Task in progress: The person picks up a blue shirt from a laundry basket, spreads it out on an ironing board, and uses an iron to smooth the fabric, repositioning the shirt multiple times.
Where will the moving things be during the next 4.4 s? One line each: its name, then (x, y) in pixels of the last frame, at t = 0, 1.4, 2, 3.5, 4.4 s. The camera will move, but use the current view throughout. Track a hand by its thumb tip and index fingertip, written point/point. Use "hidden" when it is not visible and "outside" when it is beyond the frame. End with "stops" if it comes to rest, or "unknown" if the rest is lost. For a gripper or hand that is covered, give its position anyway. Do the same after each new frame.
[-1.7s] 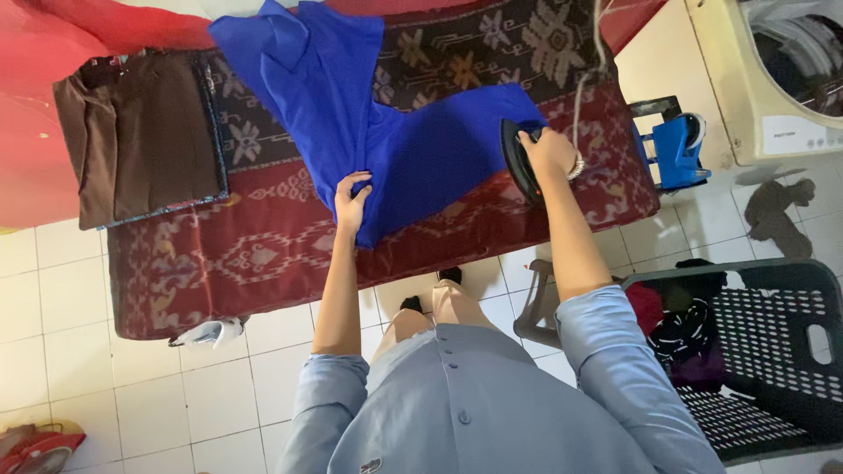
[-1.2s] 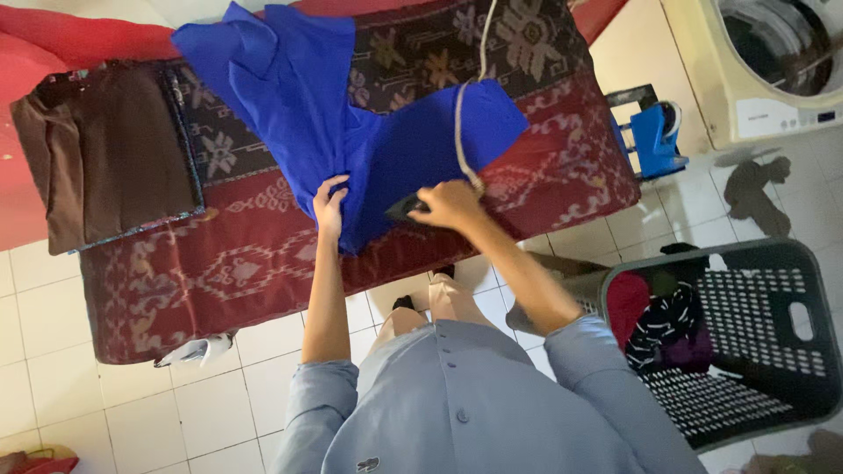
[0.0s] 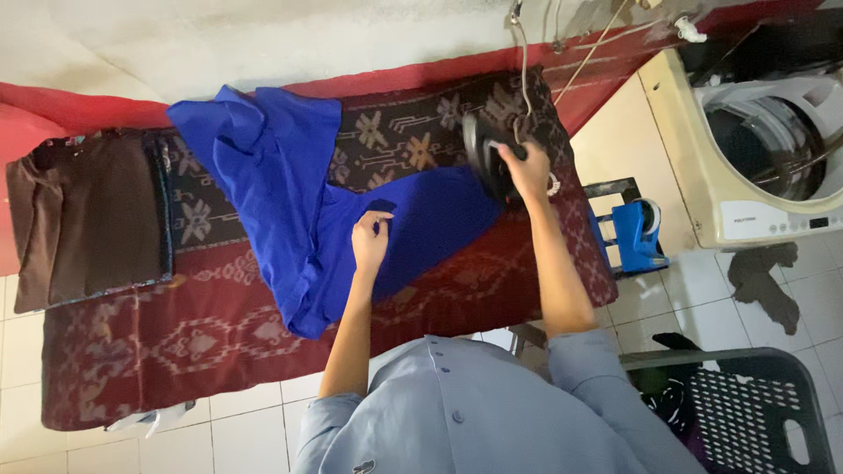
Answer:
blue shirt: (316, 211) (316, 212) (310, 227) (295, 250) (293, 228)
black corded iron: (490, 158) (517, 154) stops
left hand: (385, 213)/(391, 208) (329, 259)/(317, 262) (326, 257)/(315, 245) (171, 357)/(172, 342) (153, 312)/(170, 300)
right hand: (487, 138)/(502, 140) (329, 231)/(333, 227) (327, 250)/(321, 231) (316, 294)/(338, 255) (352, 247)/(340, 231)

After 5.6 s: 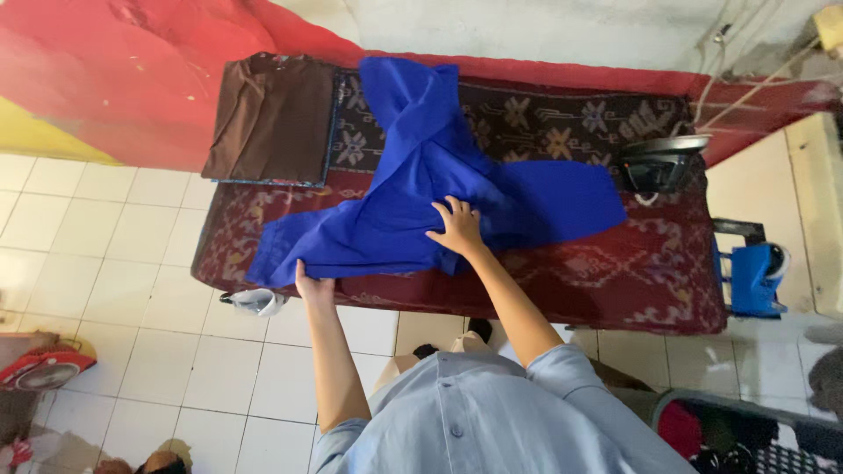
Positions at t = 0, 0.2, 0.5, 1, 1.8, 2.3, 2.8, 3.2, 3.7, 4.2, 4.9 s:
blue shirt: (428, 187) (426, 193) (425, 184) (499, 187) (630, 259) (572, 223) (538, 242) (531, 244) (519, 216) (515, 219) (523, 233)
left hand: (288, 241)/(305, 223) (262, 254)/(278, 231) (259, 240)/(271, 219) (406, 154)/(419, 161) (575, 158)/(593, 162) (391, 132)/(411, 114) (405, 153)/(410, 153) (404, 140)/(404, 133) (399, 126)/(403, 120) (403, 131)/(404, 133) (455, 206)/(437, 210)
right hand: (415, 237)/(425, 192) (415, 275)/(415, 209) (430, 242)/(428, 213) (589, 214)/(578, 188) (709, 290)/(725, 275) (531, 253)/(540, 238) (535, 199)/(535, 182) (540, 208)/(541, 200) (455, 153)/(447, 147) (459, 132)/(458, 137) (516, 190)/(528, 182)

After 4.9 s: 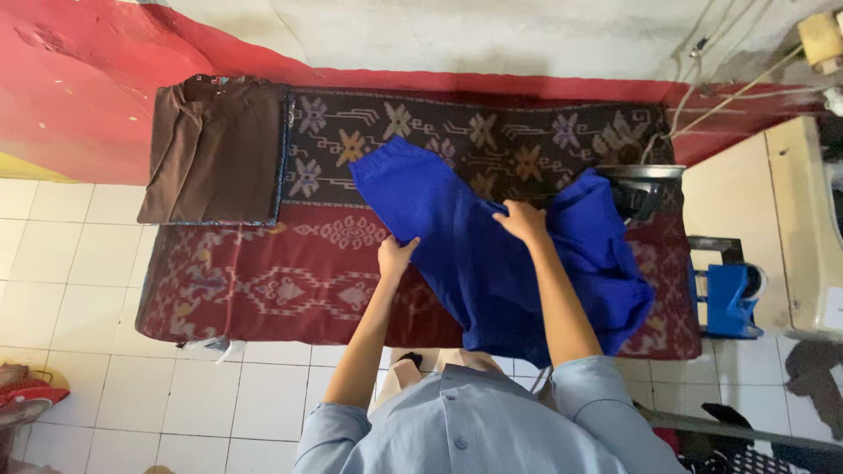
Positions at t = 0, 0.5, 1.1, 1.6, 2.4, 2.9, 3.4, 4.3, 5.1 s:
blue shirt: (494, 257) (510, 260) (498, 270) (506, 265) (515, 263) (508, 278) (508, 278) (500, 279) (515, 262)
black corded iron: (640, 190) (640, 190) (640, 190) (640, 190) (629, 164) (464, 198) (439, 207) (449, 226) (450, 238)
left hand: (423, 229)/(405, 233) (440, 265)/(410, 244) (487, 291)/(481, 285) (414, 212)/(382, 200) (387, 155)/(372, 131) (381, 209)/(371, 201) (410, 267)/(417, 269) (451, 295)/(440, 293) (381, 255)/(368, 234)
right hand: (486, 210)/(499, 199) (546, 212)/(558, 193) (480, 234)/(491, 195) (513, 203)/(520, 190) (621, 170)/(627, 174) (472, 235)/(473, 218) (442, 227)/(437, 213) (426, 229)/(440, 230) (431, 236)/(439, 236)

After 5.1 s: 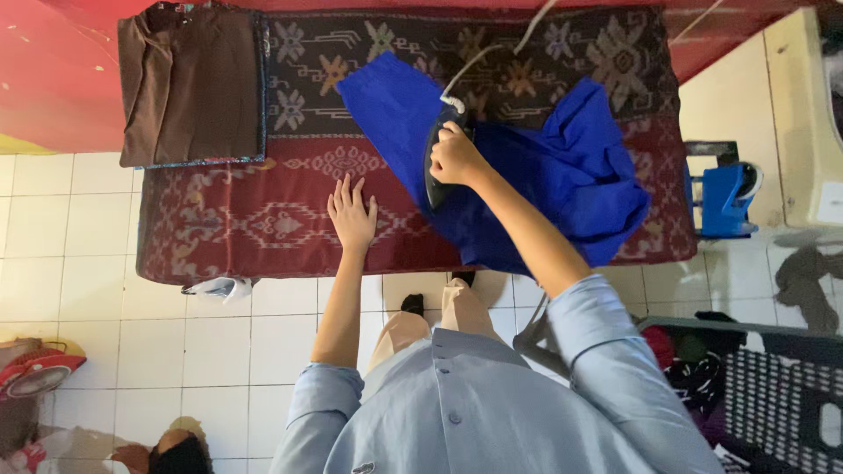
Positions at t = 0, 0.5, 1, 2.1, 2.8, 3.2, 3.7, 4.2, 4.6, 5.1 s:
black corded iron: (444, 158) (450, 151) (448, 177) (446, 209) (435, 212) (439, 176) (442, 168) (430, 179) (429, 179) (430, 149)
left hand: (376, 189)/(361, 168) (376, 187)/(362, 165) (376, 188)/(362, 167) (364, 183)/(348, 168) (352, 191)/(342, 169) (352, 191)/(341, 170) (348, 193)/(340, 174) (336, 181)/(333, 173) (331, 185)/(318, 171) (331, 185)/(317, 171)
right hand: (425, 162)/(433, 162) (425, 155)/(432, 155) (432, 188)/(441, 191) (429, 218)/(442, 217) (414, 211)/(426, 214) (412, 159)/(423, 162) (409, 143)/(427, 151) (399, 185)/(421, 169) (399, 190)/(417, 175) (396, 147)/(415, 137)

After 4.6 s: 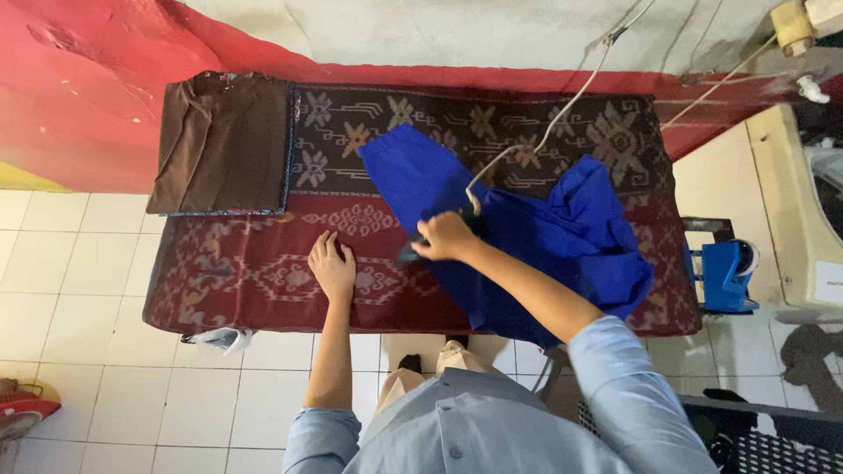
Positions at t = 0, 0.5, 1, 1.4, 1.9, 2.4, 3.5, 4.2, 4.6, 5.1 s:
black corded iron: (439, 238) (441, 210) (448, 215) (445, 239) (455, 196) (458, 205) (450, 209) (457, 186) (443, 229) (445, 183)
left hand: (344, 238)/(332, 225) (343, 238)/(331, 225) (343, 239)/(331, 225) (343, 238)/(330, 224) (343, 239)/(329, 225) (342, 238)/(329, 224) (352, 220)/(345, 206) (353, 221)/(345, 207) (359, 221)/(344, 202) (358, 212)/(346, 186)
right hand: (409, 247)/(427, 234) (409, 207)/(427, 198) (418, 221)/(436, 209) (423, 258)/(435, 239) (426, 198)/(439, 185) (429, 222)/(446, 201) (421, 216)/(442, 202) (426, 176)/(448, 170) (420, 248)/(438, 230) (418, 183)/(438, 171)

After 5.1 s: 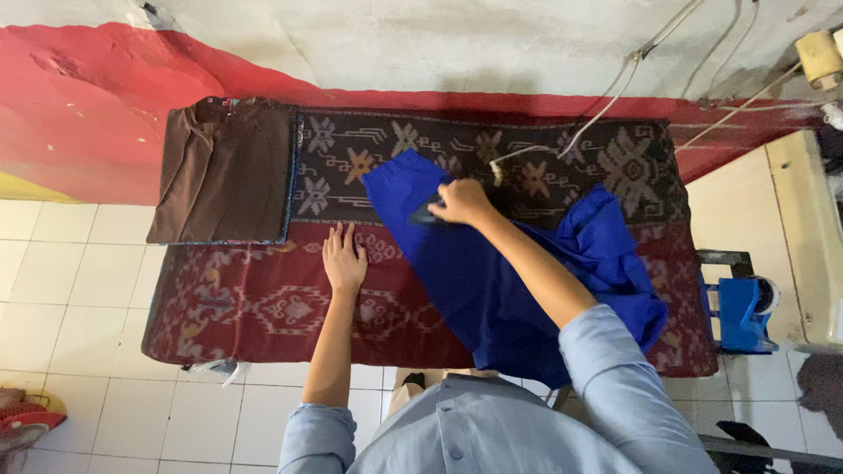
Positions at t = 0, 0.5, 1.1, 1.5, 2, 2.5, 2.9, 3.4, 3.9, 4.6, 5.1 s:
black corded iron: (450, 208) (446, 204) (437, 233) (437, 205) (411, 191) (403, 198) (430, 191) (416, 193) (437, 185) (432, 229) (438, 233)
left hand: (361, 237)/(350, 211) (353, 225)/(346, 205) (349, 233)/(342, 213) (350, 232)/(343, 211) (344, 232)/(332, 214) stops
right hand: (422, 208)/(444, 195) (414, 201)/(438, 192) (408, 243)/(429, 228) (406, 206)/(429, 197) (383, 185)/(403, 183) (372, 190)/(392, 183) (401, 188)/(425, 179) (385, 189)/(408, 181) (404, 172)/(428, 168) (400, 233)/(425, 224) (410, 243)/(431, 231)

